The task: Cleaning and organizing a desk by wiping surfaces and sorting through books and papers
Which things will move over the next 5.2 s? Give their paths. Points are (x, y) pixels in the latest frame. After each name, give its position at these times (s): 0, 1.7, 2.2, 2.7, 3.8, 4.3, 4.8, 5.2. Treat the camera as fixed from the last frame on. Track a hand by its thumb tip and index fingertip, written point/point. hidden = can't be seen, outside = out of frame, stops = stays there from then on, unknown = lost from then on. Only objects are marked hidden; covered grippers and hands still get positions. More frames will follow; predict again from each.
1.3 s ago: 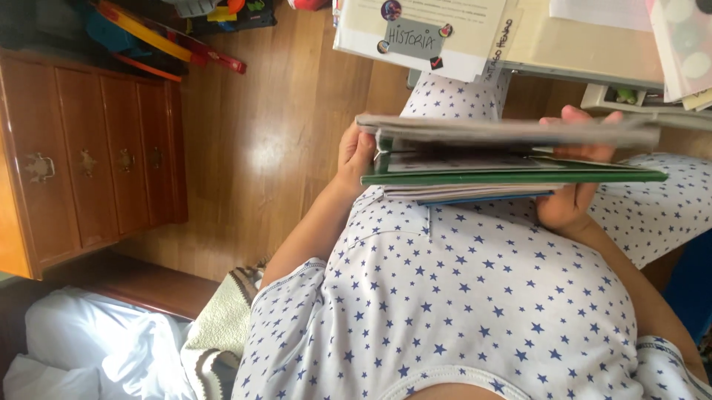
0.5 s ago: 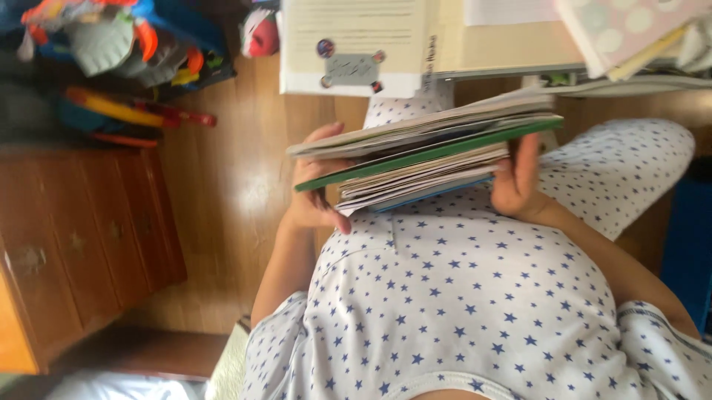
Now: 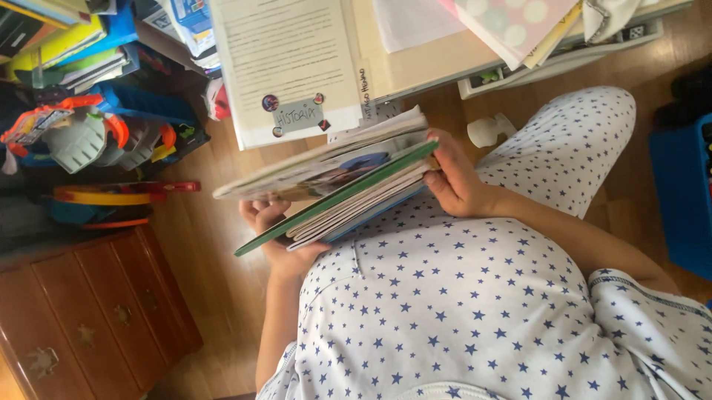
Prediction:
stack of books and notebooks: (343, 187) (352, 215) (354, 217) (358, 215) (354, 183) (365, 205) (344, 189) (362, 202)
pink panda folder: (514, 22) (514, 22) (479, 27) (490, 26) (494, 106) (497, 154) (352, 221) (330, 150)
left hand: (328, 246)/(287, 207) (316, 262)/(300, 238) (320, 265)/(303, 241) (323, 263)/(306, 240) (301, 244)/(286, 228) (302, 241)/(297, 230) (294, 211)/(279, 184) (312, 229)/(276, 176)
right hand: (428, 176)/(430, 141) (594, 5)/outside outside (536, 2)/outside unknown

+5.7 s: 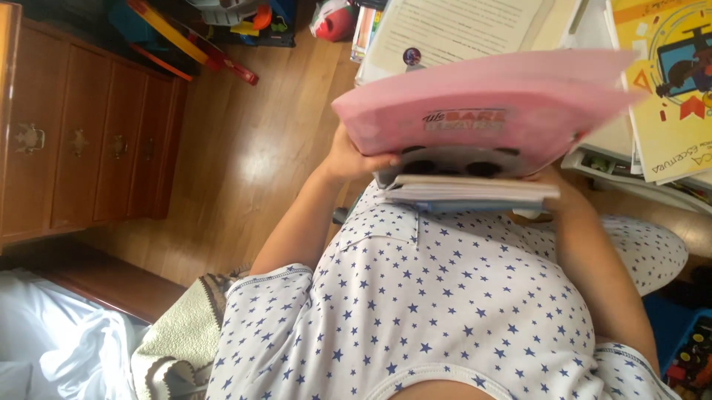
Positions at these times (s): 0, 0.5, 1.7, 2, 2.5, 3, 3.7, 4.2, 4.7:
stack of books and notebooks: (467, 194) (463, 174) (460, 178) (464, 182) (450, 188) (430, 197) (438, 192) (451, 195) (443, 207)
pink panda folder: (478, 117) (481, 145) (460, 198) (462, 221) (443, 222) (417, 223) (427, 219) (443, 221) (431, 225)
yellow workbook: (671, 83) (671, 83) (671, 83) (671, 83) (671, 83) outside outside outside (491, 175)
left hand: (394, 163)/(385, 111) (397, 183)/(388, 128) (351, 152)/(365, 140) (362, 151)/(381, 128) (371, 181)/(389, 150) (393, 185)/(407, 161) (391, 172)/(397, 157) (397, 184)/(404, 165) (387, 189)/(404, 173)
right hand: (506, 182)/(499, 160) (511, 176)/(541, 143) (562, 180)/(572, 149) (560, 183)/(542, 156) (579, 208)/(536, 168) (691, 154)/(681, 164) outside outside (605, 112)/(590, 95)

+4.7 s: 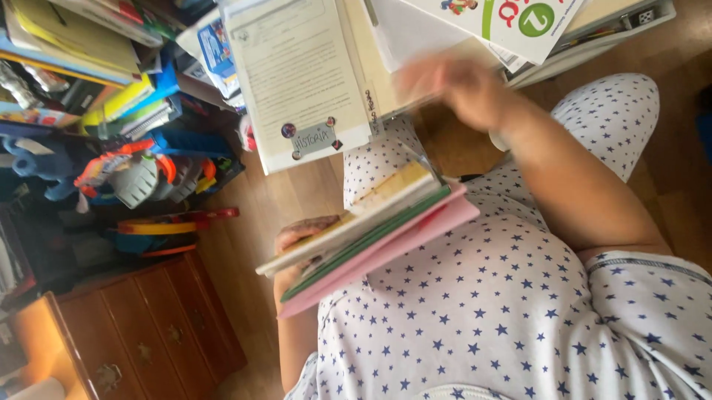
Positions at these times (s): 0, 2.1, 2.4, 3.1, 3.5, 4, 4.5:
stack of books and notebooks: (373, 239) (401, 218) (353, 191) (351, 230) (362, 230) (359, 246) (357, 242)
pink panda folder: (384, 252) (419, 233) (334, 283) (368, 248) (373, 247) (376, 257) (380, 254)
yellow workbook: (350, 220) (274, 248) (335, 187) (324, 192) (353, 209) (343, 232) (340, 222)
green and white workbook: (506, 22) hidden (463, 177) (342, 216) (358, 222) (351, 246) (353, 240)
left hand: (314, 261)/(326, 234) (334, 260)/(276, 196) (326, 239)/(276, 187) (309, 248)/(330, 204) (271, 265)/(331, 226) (309, 220)/(332, 224) (358, 209)/(372, 204)

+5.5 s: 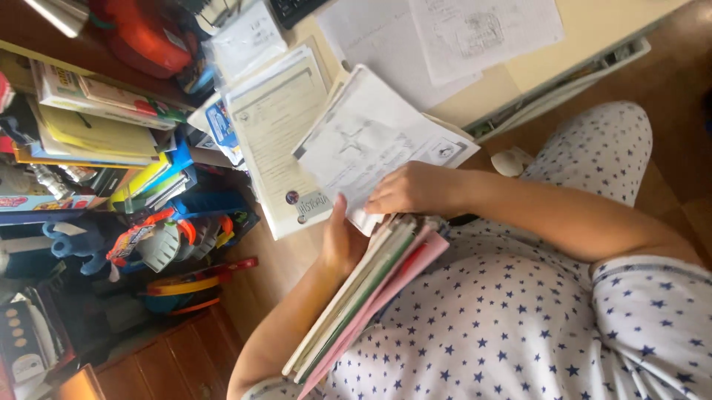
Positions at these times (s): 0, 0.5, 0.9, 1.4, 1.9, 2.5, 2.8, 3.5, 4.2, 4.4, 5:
stack of books and notebooks: (362, 298) (383, 299) (390, 291) (392, 282) (386, 275) (375, 267) (376, 266) (388, 265) (379, 265) (379, 260) (359, 261)
pink panda folder: (380, 306) (405, 300) (414, 292) (417, 283) (408, 274) (396, 268) (399, 264) (418, 259) (415, 258) (410, 259) (378, 258)
yellow workbook: (337, 298) (357, 296) (366, 285) (369, 272) (362, 271) (353, 275) (352, 273) (360, 269) (356, 269) (352, 266) (325, 271)
green and white workbook: (350, 302) (371, 303) (381, 296) (385, 286) (377, 279) (364, 275) (364, 272) (379, 269) (374, 269) (370, 264) (340, 270)
worksheets with compass star: (378, 144) (372, 150) (378, 143) (390, 81) (302, 137) (280, 146) (281, 156) (234, 187) (338, 207) (346, 196) (356, 87)
white sheet with pencil drawing: (484, 33) (484, 26) (431, 39) (344, 145) (273, 147) (248, 177) (252, 182) hidden hidden hidden hidden
clear folder with white paper: (380, 47) (380, 47) (380, 47) (380, 47) (412, 54) (447, 55) (448, 50) (325, 133) (317, 133) (302, 139) (304, 123)
left hand: (340, 196)/(367, 187) (364, 199)/(348, 179) (366, 194)/(357, 177) (366, 198)/(349, 175) (315, 199)/(300, 190) (301, 226)/(271, 210) (304, 224)/(269, 208) (296, 221)/(281, 202) (277, 224)/(237, 223) (279, 226)/(242, 225) (296, 218)/(284, 209)
right hand: (384, 212)/(368, 206) (438, 82)/(472, 27) (458, 47)/(448, 48) (427, 178)/(392, 166) (464, 78)/(510, 13) (526, 81)/(548, 47) (539, 73)/(523, 74) (416, 153)/(416, 146) (371, 127)/(363, 113) (355, 134)/(344, 119) (362, 128)/(368, 92)

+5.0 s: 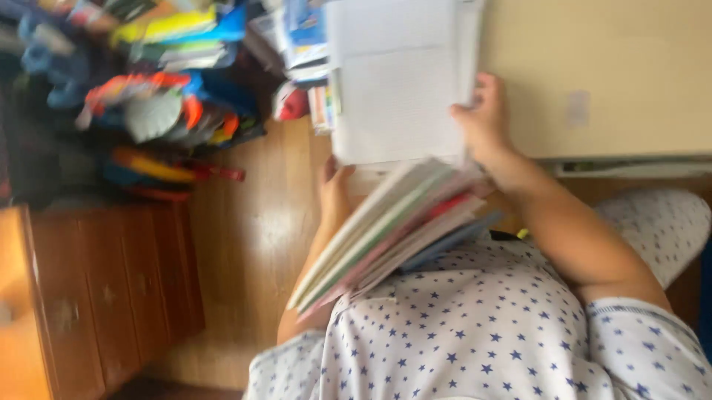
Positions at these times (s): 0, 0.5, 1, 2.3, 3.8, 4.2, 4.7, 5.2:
stack of books and notebooks: (387, 236) (390, 223) (435, 263) (418, 171) (344, 124) (354, 89) stops
pink panda folder: (400, 241) (378, 224) (455, 273) (393, 84) (345, 10) stops
yellow workbook: (350, 231) (341, 230) (393, 256) hidden hidden hidden hidden hidden
green and white workbook: (365, 236) (358, 223) (415, 264) hidden hidden hidden hidden hidden
worksheets with compass star: (469, 67) (451, 78) (451, 78) hidden hidden hidden hidden hidden
clear folder with white paper: (398, 80) (376, 91) (376, 91) hidden hidden hidden hidden hidden
small paper slip: (577, 108) (577, 108) (577, 108) (577, 108) (577, 108) (577, 108) (542, 121) (559, 136)
white cleaning cloth: hidden hidden hidden hidden hidden (688, 81) (667, 93) hidden
left hand: (348, 169)/(335, 155) (355, 190)/(355, 171) (385, 229)/(415, 220) (364, 193)/(315, 168) (322, 125)/(284, 99) (487, 130)/(497, 108) (529, 116)/(536, 123) (530, 114)/(554, 139)
right hand: (452, 110)/(475, 78) (498, 167)/(448, 162) (486, 240)/(458, 210) (437, 185)/(454, 147) unknown

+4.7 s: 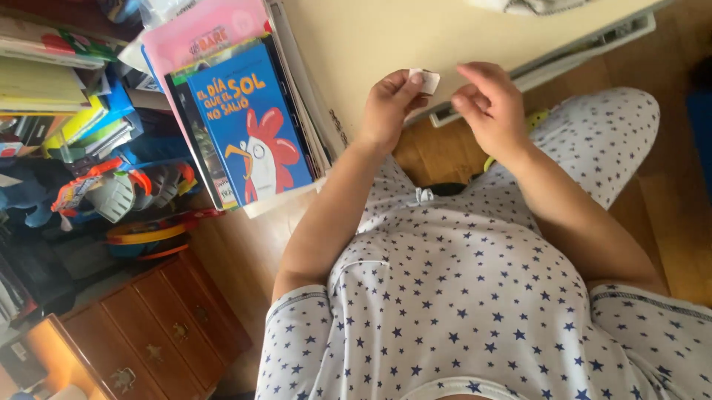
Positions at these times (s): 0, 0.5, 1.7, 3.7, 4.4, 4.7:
small paper slip: (424, 81) (440, 93) hidden hidden hidden hidden
white cleaning cloth: (534, 6) hidden outside hidden outside (626, 49)
light blue illustrated book: hidden hidden outside hidden outside (559, 29)
left hand: (417, 75)/(429, 77) (412, 76)/(449, 90) (432, 108)/(409, 46) (435, 113)/(418, 45) (452, 104)/(426, 39) (505, 89)/(517, 25)
right hand: (459, 95)/(459, 69) (457, 90)/(457, 80) outside unknown

